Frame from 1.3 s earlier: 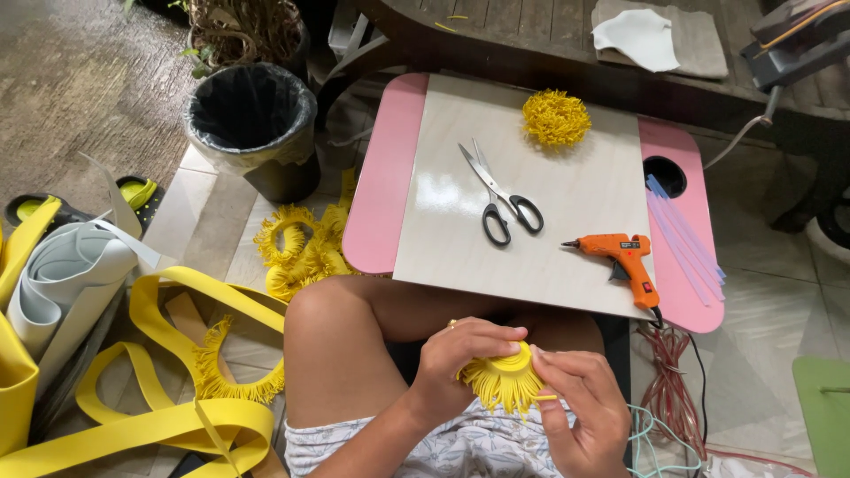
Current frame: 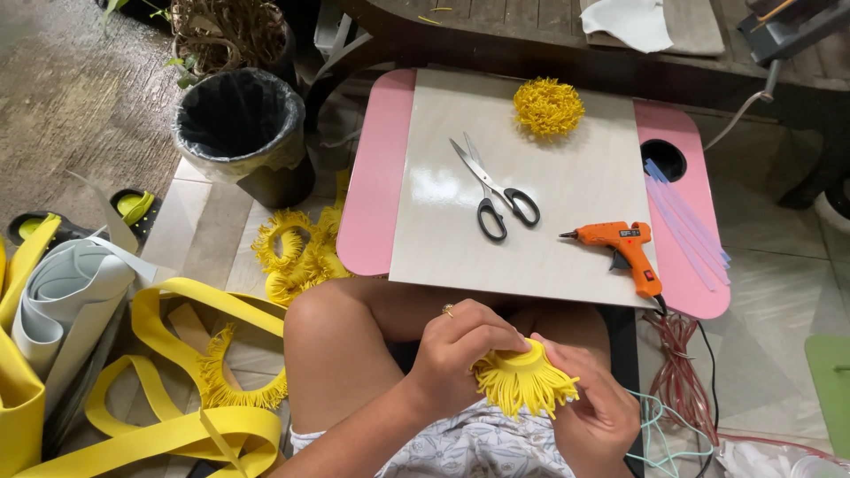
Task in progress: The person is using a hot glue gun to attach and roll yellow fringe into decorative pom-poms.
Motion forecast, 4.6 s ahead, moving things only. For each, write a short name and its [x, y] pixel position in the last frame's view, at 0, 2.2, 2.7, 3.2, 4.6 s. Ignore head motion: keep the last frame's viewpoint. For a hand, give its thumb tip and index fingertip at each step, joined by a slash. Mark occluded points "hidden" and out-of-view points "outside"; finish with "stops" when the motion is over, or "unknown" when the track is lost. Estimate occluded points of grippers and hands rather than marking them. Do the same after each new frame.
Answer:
yellow fringe pom-pom: [523, 376] hidden hidden outside [518, 375]

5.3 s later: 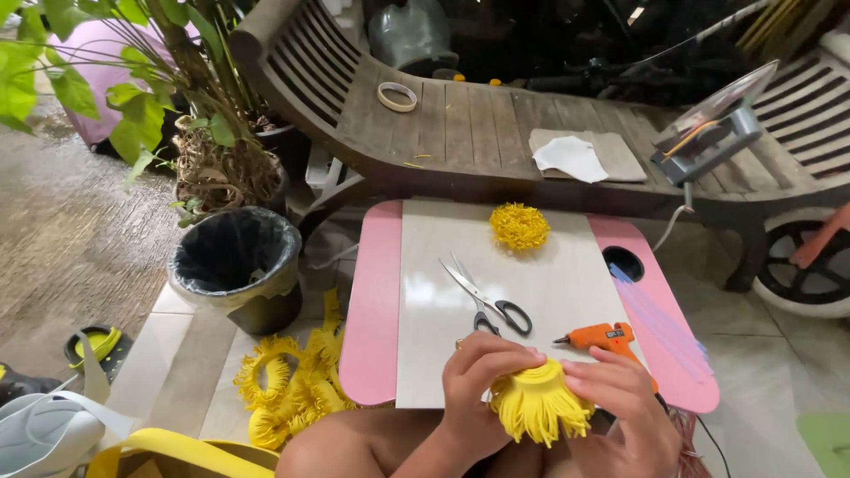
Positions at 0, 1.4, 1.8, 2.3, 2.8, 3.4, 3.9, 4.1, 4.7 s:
yellow fringe pom-pom: [541, 400] [565, 380] [590, 354] [551, 352] [564, 372] [558, 381] [562, 367] [558, 364] [563, 377]
left hand: [555, 388]/[540, 359] [560, 399]/[555, 346] [520, 342]/[533, 314] [555, 357]/[554, 332] [565, 375]/[573, 354] [567, 388]/[573, 375] [558, 371]/[562, 346] [568, 378]/[571, 359] [560, 376]/[558, 358]
right hand: [552, 419]/[574, 391] [579, 386]/[599, 366] [603, 364]/[605, 329] [595, 364]/[600, 340] [611, 355]/[598, 353] [564, 390]/[558, 353] [617, 410]/[618, 347] [555, 390]/[553, 359] [588, 383]/[581, 353]

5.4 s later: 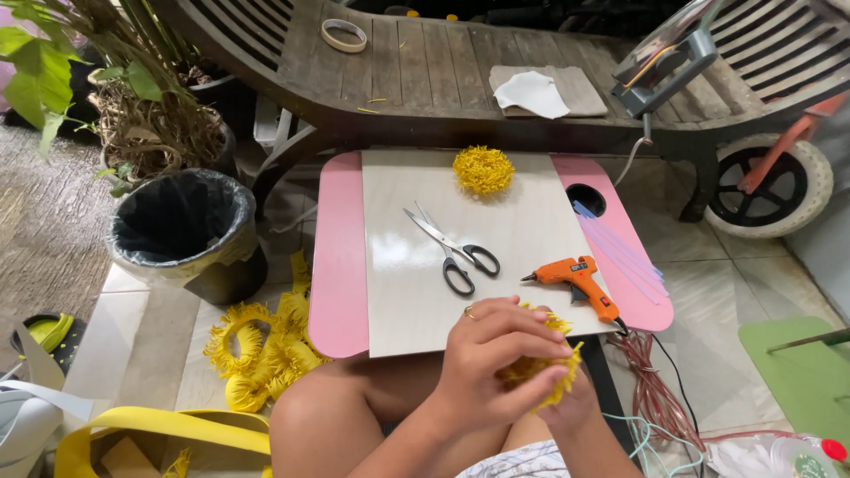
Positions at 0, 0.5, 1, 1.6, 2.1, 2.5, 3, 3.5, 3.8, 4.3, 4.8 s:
yellow fringe pom-pom: [546, 357] [544, 358] [542, 359] [549, 346] [532, 337] [540, 341] [550, 346] [562, 349] [547, 349] [557, 338] [528, 370]
left hand: [552, 369]/[556, 351] [549, 403]/[536, 267] [573, 390]/[552, 332] [563, 409]/[532, 280] [548, 366]/[566, 354] [583, 413]/[598, 405] [561, 387]/[540, 301] [544, 359]/[546, 315] [544, 373]/[492, 312] [474, 334]/[477, 263] [551, 409]/[506, 325]

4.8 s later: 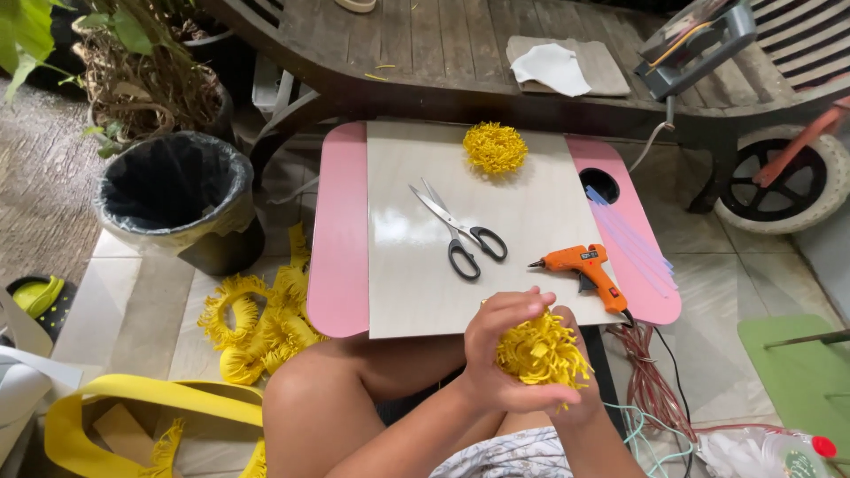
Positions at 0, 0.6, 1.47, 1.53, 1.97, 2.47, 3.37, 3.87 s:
yellow fringe pom-pom: [542, 353] [587, 320] [546, 354] [546, 354] [549, 344] [530, 306] [563, 306] [573, 320]
left hand: [580, 397]/[538, 308] [533, 351]/[539, 303] [556, 333]/[557, 319] [556, 331]/[551, 318] [566, 352]/[565, 315] unknown
right hand: [561, 317]/[546, 313] [552, 319]/[537, 316] [541, 299]/[522, 300] [542, 298]/[522, 300] [555, 301]/[533, 302] [564, 295]/[539, 295] [597, 301]/[571, 299] [598, 318]/[575, 304]

